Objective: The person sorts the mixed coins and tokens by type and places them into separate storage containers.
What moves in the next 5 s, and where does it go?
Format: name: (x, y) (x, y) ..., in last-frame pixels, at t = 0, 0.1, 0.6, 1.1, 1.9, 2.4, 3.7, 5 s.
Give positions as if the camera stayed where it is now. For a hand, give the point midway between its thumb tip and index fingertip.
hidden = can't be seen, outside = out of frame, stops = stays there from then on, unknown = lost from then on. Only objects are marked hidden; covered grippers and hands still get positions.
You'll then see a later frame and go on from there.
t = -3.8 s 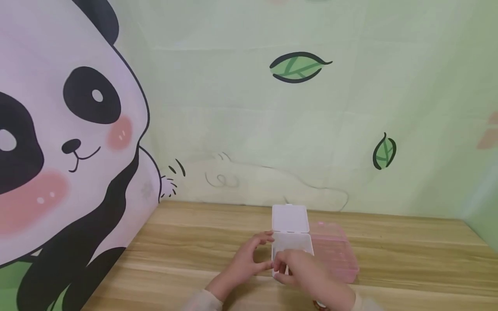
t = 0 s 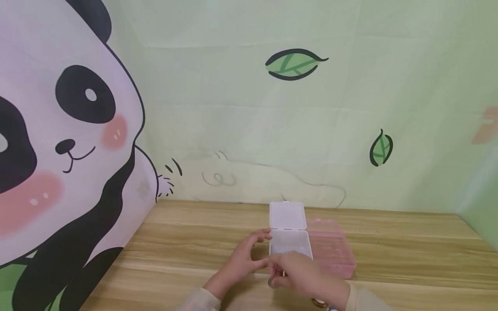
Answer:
silver coin: (271, 282) (272, 276) (280, 252) (280, 252) hidden hidden hidden hidden
left hand: (268, 242) (268, 242) (270, 241) (269, 241) (269, 242) (269, 242) (271, 242) (304, 270)
right hand: (267, 271) (268, 265) (276, 243) (276, 242) (277, 247) (279, 244) (279, 242) (308, 237)

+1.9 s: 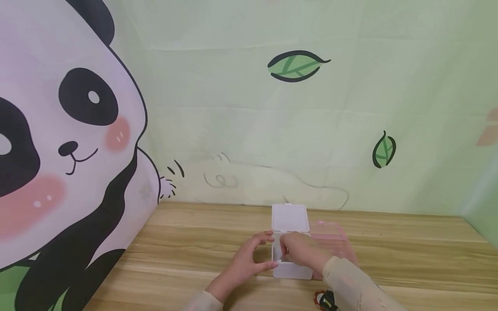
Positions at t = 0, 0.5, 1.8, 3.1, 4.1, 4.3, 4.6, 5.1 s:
left hand: (271, 244) (271, 244) (273, 244) (306, 273) (320, 304) (318, 305) (314, 304) (313, 306)
right hand: (279, 249) (281, 246) (281, 245) (310, 239) (333, 243) stops

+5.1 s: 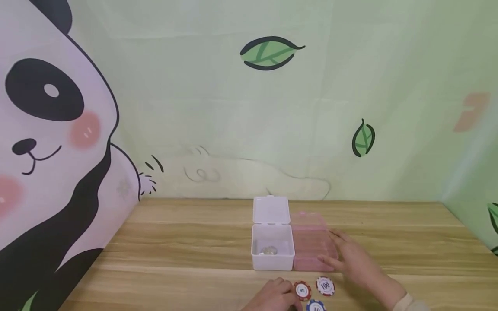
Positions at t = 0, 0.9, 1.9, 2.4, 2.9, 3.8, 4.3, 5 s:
white poker chip: hidden outside (299, 310) (299, 295) (299, 270) (304, 241) (304, 245) (303, 259)
left hand: (291, 298) (289, 296) (289, 291) (294, 283) (292, 260) (296, 235) (297, 238) (299, 238)

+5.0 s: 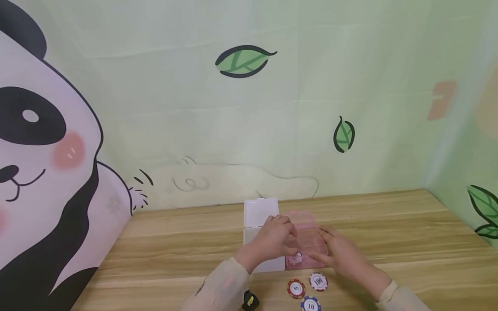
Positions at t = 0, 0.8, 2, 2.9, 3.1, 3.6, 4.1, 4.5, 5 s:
green poker chip: hidden hidden hidden hidden hidden hidden hidden outside (307, 299)
left hand: (290, 237) (294, 254) (308, 300) (311, 308) (311, 307) (310, 303) (311, 301) (304, 296) (301, 289)

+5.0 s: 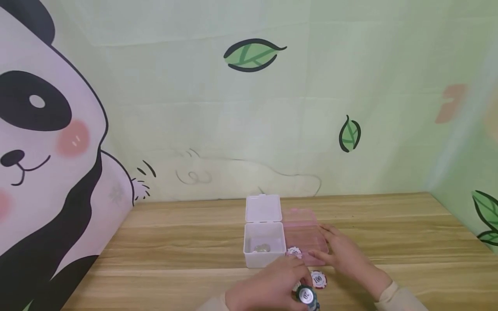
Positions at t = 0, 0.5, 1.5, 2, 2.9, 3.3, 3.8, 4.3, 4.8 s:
green poker chip: (307, 295) (296, 263) (298, 242) (303, 243) (302, 249) stops
left hand: (301, 285) (292, 255) (292, 236) (297, 236) (296, 231) (294, 232) (291, 239) (290, 260) (293, 275)

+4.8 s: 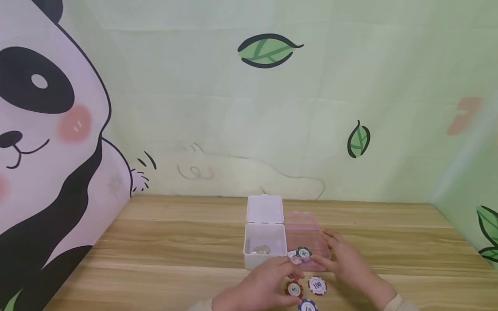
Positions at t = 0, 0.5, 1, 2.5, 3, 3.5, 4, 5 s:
blue poker chip marked 10: (307, 307) (307, 307) (307, 307) (308, 309) (309, 308) (308, 300) (302, 285) (295, 246)
left hand: (295, 279) (299, 288) (297, 291) (299, 296) (299, 296) (300, 289) (295, 275) (287, 240)

